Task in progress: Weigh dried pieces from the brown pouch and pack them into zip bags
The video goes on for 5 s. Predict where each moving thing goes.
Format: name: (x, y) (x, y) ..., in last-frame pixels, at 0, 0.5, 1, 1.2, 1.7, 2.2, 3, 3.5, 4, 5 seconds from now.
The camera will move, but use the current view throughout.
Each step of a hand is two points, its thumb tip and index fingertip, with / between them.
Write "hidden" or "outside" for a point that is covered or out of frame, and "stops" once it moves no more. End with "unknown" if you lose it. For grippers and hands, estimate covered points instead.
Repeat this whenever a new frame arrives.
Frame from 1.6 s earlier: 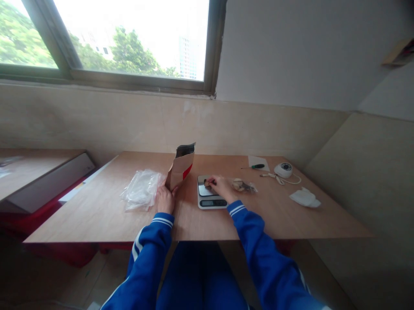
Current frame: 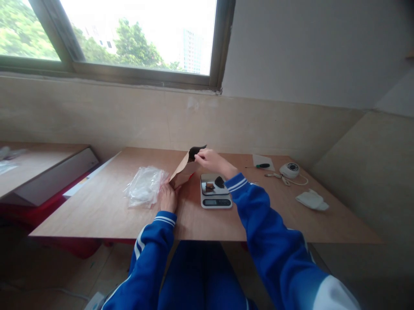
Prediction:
curved dark dried piece: hidden hidden (205, 165) (217, 163) (207, 177) stops

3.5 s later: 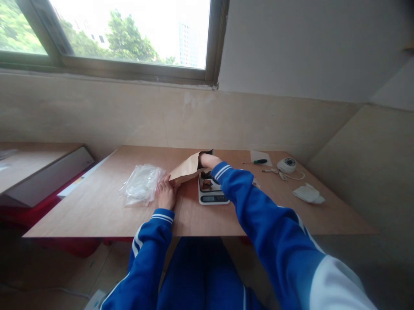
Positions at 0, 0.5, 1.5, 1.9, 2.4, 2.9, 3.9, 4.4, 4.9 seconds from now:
brown paper pouch with red label: (188, 169) (188, 171) (182, 163) (181, 163) (179, 162) stops
tan dried piece: hidden hidden (222, 170) (222, 185) stops
left hand: (176, 184)/(168, 176) (176, 185)/(169, 176) (176, 183)/(165, 182) (176, 183)/(165, 181) (176, 183)/(165, 182) (175, 182)/(164, 183) (151, 191)/(149, 189) (159, 187)/(151, 183) (158, 200)/(157, 200)

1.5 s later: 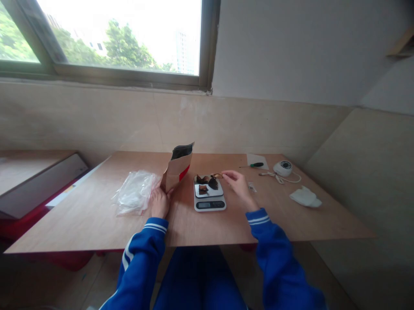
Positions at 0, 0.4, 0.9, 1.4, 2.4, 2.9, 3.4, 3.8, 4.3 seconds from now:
clear zip bag: hidden hidden hidden hidden hidden (138, 190) (138, 198) (190, 216) (183, 234)
tan dried piece: (217, 176) (218, 191) stops
left hand: (171, 189)/(160, 189) (171, 189)/(160, 188) (171, 190)/(161, 189) (171, 188)/(160, 190) (146, 199)/(144, 197) (153, 194)/(146, 190) (152, 209)/(151, 208) (182, 221)/(180, 219) (166, 232)/(185, 211)
right hand: (222, 174)/(221, 174) (222, 187)/(222, 187) (230, 191)/(226, 191) (233, 199)/(228, 201) (232, 198)/(228, 201) (232, 199)/(228, 201) (233, 201)/(228, 203) (199, 217)/(197, 217) (194, 224)/(193, 226)

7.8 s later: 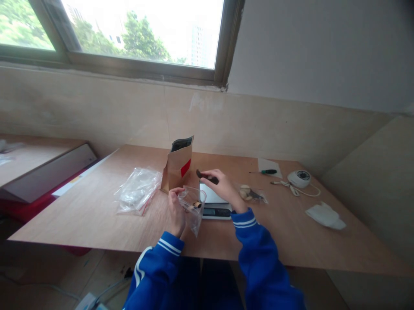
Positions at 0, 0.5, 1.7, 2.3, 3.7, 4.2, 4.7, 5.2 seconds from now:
clear zip bag: (193, 209) (191, 211) (198, 204) (192, 209) (197, 212) (204, 208) (206, 208) (203, 208)
broad dark dried piece: (213, 180) (200, 191) (194, 199) (187, 206) (191, 208) (203, 210) (204, 208) (200, 211)
left hand: (171, 193)/(182, 192) (169, 195)/(177, 199) (182, 191)/(184, 186) (174, 195)/(176, 196) (172, 196)/(177, 198) (180, 197)/(179, 195) stops
right hand: (202, 179)/(201, 174) (188, 197)/(182, 182) (208, 205)/(215, 184) (213, 203)/(206, 195) (221, 202)/(213, 198) (232, 200)/(227, 198) (233, 201)/(228, 200) (225, 201)/(224, 196)

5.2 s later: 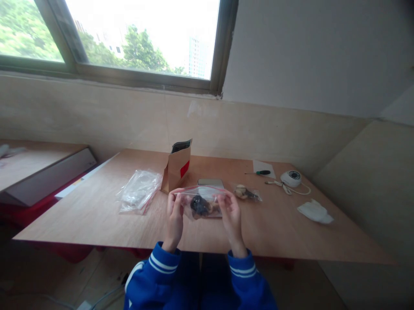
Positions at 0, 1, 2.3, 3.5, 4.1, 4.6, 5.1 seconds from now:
clear zip bag: (201, 203) (205, 204) (204, 207) (204, 212) (205, 212) (204, 214) (205, 216)
broad dark dried piece: (199, 205) (203, 205) (197, 208) (201, 214) (202, 212) (201, 214) (204, 217)
left hand: (180, 193)/(183, 192) (185, 196)/(187, 196) (191, 195)/(191, 198) (195, 200)/(195, 201) (196, 203)/(196, 202) (192, 205)/(191, 204) (194, 205)/(194, 203)
right hand: (221, 196)/(221, 192) (224, 195)/(223, 196) (218, 199)/(219, 203) (212, 203)/(211, 202) (214, 203)/(213, 205) (214, 206)/(215, 205) (214, 207)/(213, 207)

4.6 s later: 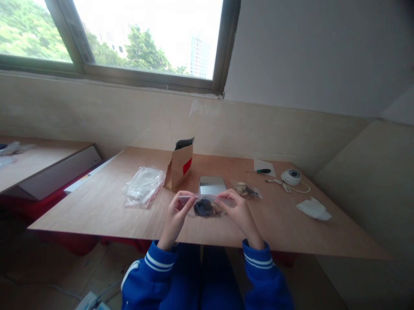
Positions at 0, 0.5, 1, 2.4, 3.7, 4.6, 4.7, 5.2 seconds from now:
clear zip bag: (206, 207) (206, 209) (208, 210) (209, 217) (212, 223) (212, 219) (220, 200) (209, 218)
broad dark dried piece: (203, 208) (206, 210) (207, 211) (209, 218) (212, 225) (216, 221) (226, 202) (213, 218)
left hand: (195, 198)/(194, 197) (197, 199)/(197, 197) (198, 200)/(198, 201) (204, 207)/(204, 206) (207, 215)/(206, 213) (197, 212)/(202, 207) (195, 212)/(196, 198) (199, 217)/(202, 207)
right hand: (215, 199)/(217, 200) (216, 200)/(215, 201) (219, 202)/(219, 204) (214, 209)/(215, 208) (219, 215)/(221, 216) (220, 208)/(218, 210) (237, 196)/(232, 195) (214, 204)/(208, 207)

